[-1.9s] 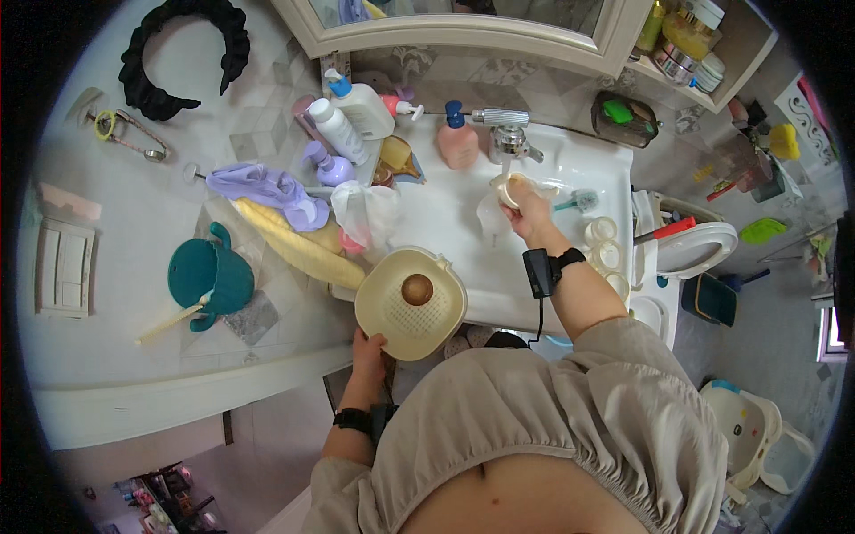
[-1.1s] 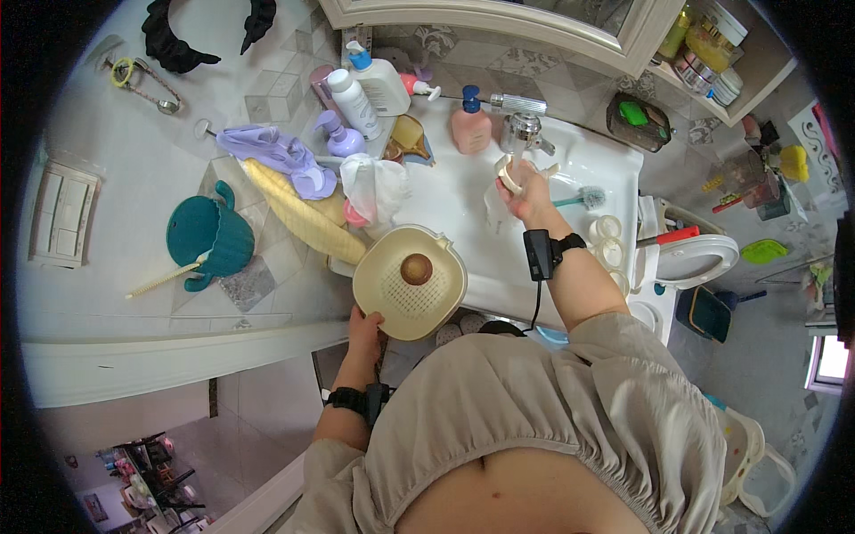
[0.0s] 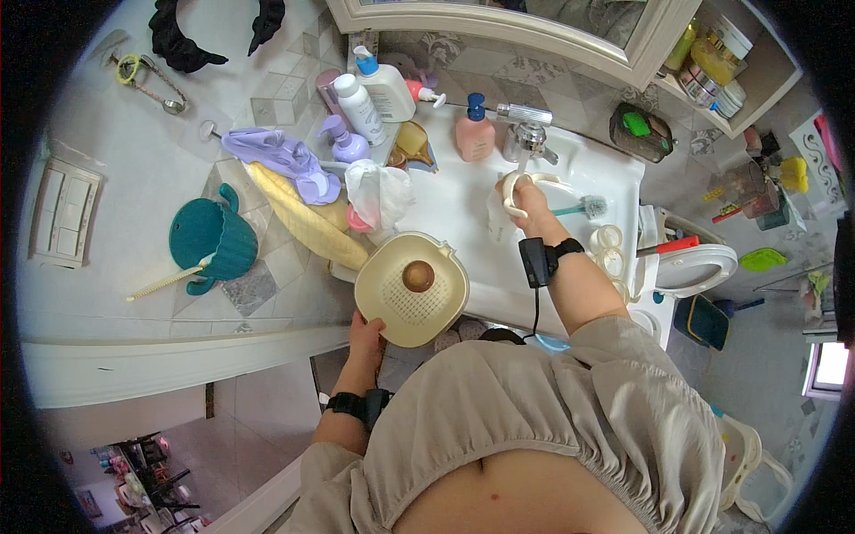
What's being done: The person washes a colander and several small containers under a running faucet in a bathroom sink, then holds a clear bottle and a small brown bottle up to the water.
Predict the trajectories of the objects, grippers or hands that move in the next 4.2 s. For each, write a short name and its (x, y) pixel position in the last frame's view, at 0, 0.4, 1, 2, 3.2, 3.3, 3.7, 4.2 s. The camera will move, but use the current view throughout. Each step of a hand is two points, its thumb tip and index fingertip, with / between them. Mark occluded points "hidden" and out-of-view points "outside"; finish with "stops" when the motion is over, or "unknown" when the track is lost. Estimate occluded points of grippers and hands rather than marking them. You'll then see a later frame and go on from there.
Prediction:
baby bottle nipple top with handles: (517, 192) (515, 184) (510, 197) (502, 191) (518, 216) (520, 217) (521, 216) (520, 206)
right hand: (513, 179)/(507, 178) (513, 179)/(518, 174) (515, 188)/(514, 183) (505, 175)/(496, 181) (523, 197)/(519, 208) (524, 199)/(523, 206) (518, 201)/(520, 200) (518, 185)/(514, 194)

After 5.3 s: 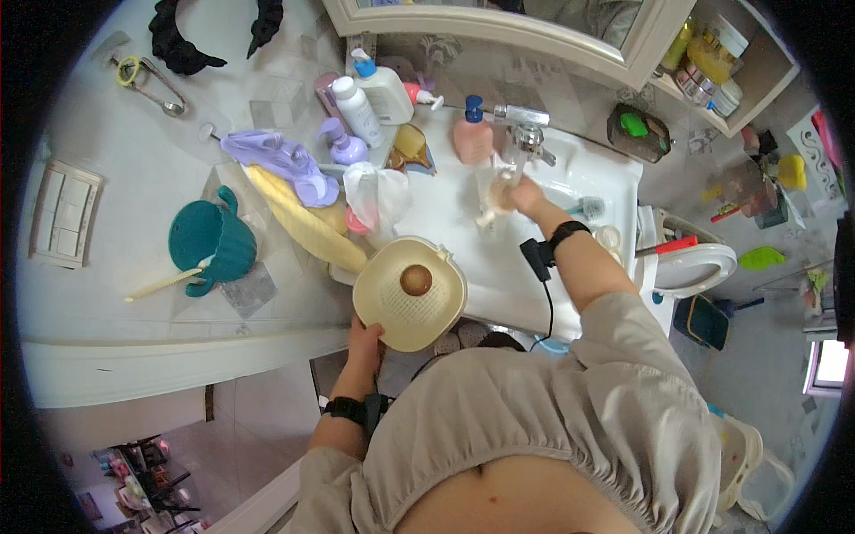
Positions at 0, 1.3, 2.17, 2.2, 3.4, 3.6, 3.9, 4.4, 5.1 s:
baby bottle nipple top with handles: (501, 195) (511, 219) (513, 193) (522, 187) (507, 202) (513, 211) (509, 183) (509, 189) (517, 200)
right hand: (498, 191)/(504, 175) (510, 218)/(514, 207) (520, 190)/(517, 185) (521, 185)/(519, 180) (501, 200)/(503, 178) (506, 206)/(507, 184) (506, 184)/(504, 180) (507, 188)/(510, 180) (522, 198)/(510, 188)

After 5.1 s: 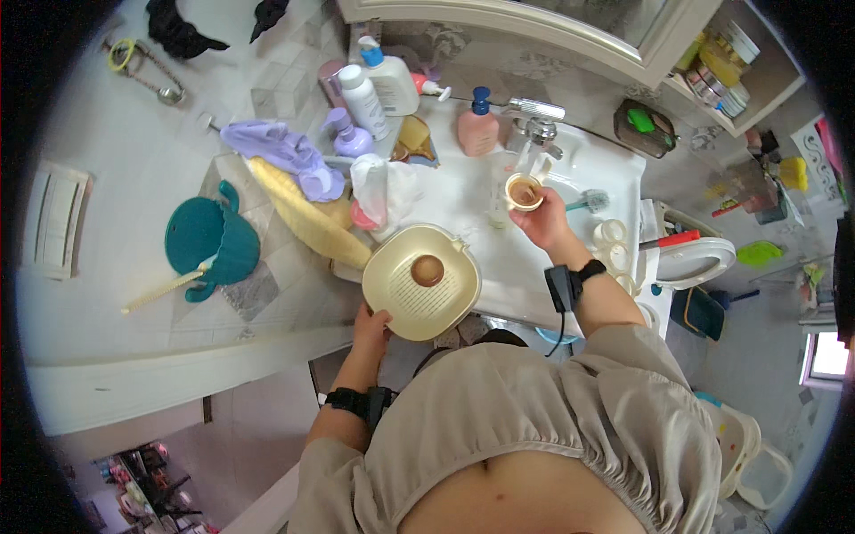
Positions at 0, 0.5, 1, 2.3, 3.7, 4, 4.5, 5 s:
baby bottle nipple top with handles: (524, 192) (518, 186) (521, 188) (510, 187) (517, 181) (511, 186) (462, 213) (418, 248)
right hand: (529, 190)/(516, 180) (537, 167)/(516, 168) (540, 172)/(515, 172) (558, 169)/(505, 176) (510, 180)/(510, 170) (512, 180)/(512, 172) (474, 230)/(455, 213) (470, 262)/(460, 238)

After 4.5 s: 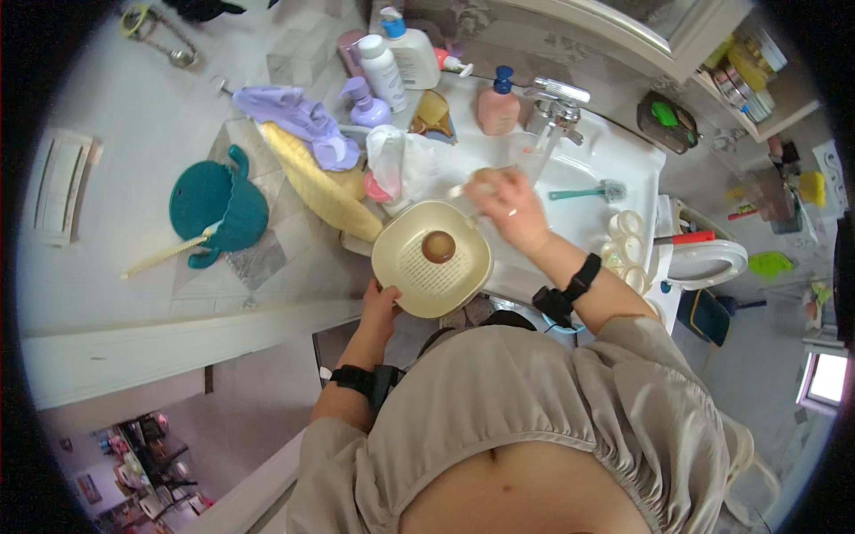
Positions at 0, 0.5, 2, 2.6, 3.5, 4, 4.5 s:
baby bottle nipple top with handles: (477, 192) (430, 224) stops
clear baby bottle: (625, 228) (625, 228) (625, 228) (544, 181) (530, 179) (533, 179) (538, 180)
right hand: (489, 210)/(470, 191) (482, 242)/(474, 218) (545, 222)/(565, 181) (540, 192)/(551, 170) (525, 189)/(540, 167) (548, 163)/(530, 157) (560, 162)/(535, 157)

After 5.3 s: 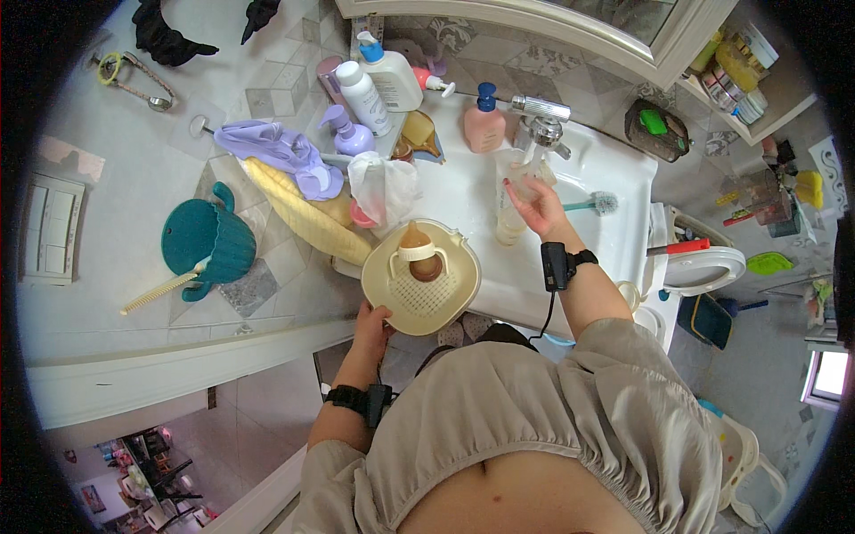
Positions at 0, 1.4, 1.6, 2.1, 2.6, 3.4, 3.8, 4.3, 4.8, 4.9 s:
clear baby bottle: (532, 182) (521, 196) (521, 195) (528, 182) (524, 179) (527, 189) (518, 193) (518, 189) (513, 195) (512, 196)
right hand: (529, 177)/(526, 167) (515, 212)/(526, 181) (514, 210)/(529, 178) (545, 168)/(522, 167) (548, 160)/(516, 161) (509, 192)/(518, 175) (507, 210)/(532, 181) (506, 209)/(528, 177) (505, 199)/(521, 179) (510, 183)/(506, 181)

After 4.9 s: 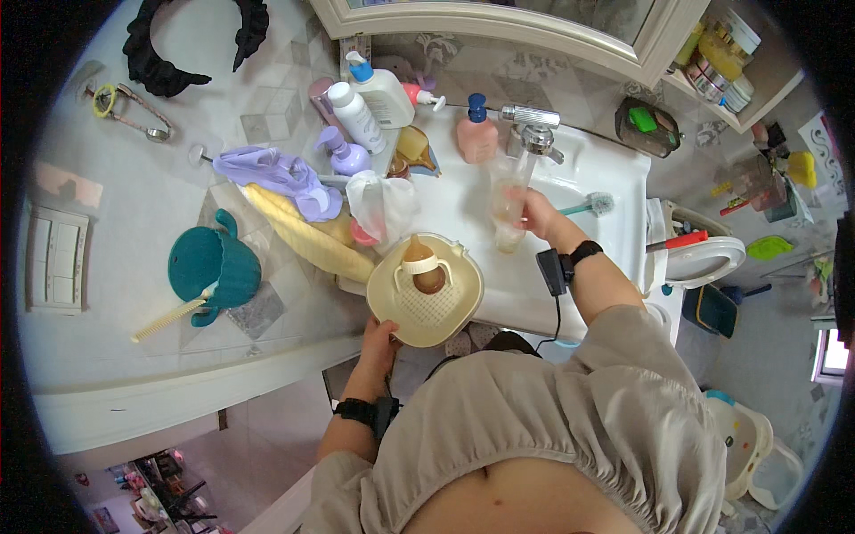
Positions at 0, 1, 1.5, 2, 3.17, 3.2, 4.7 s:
clear baby bottle: (508, 204) (527, 181) (518, 186) (516, 203) (524, 187) (522, 183) (518, 183)
right hand: (505, 191)/(502, 190) (549, 167)/(507, 173) (507, 195)/(518, 167) (505, 218)/(517, 185) (540, 167)/(510, 169) (541, 164)/(513, 166) (537, 171)/(511, 171)

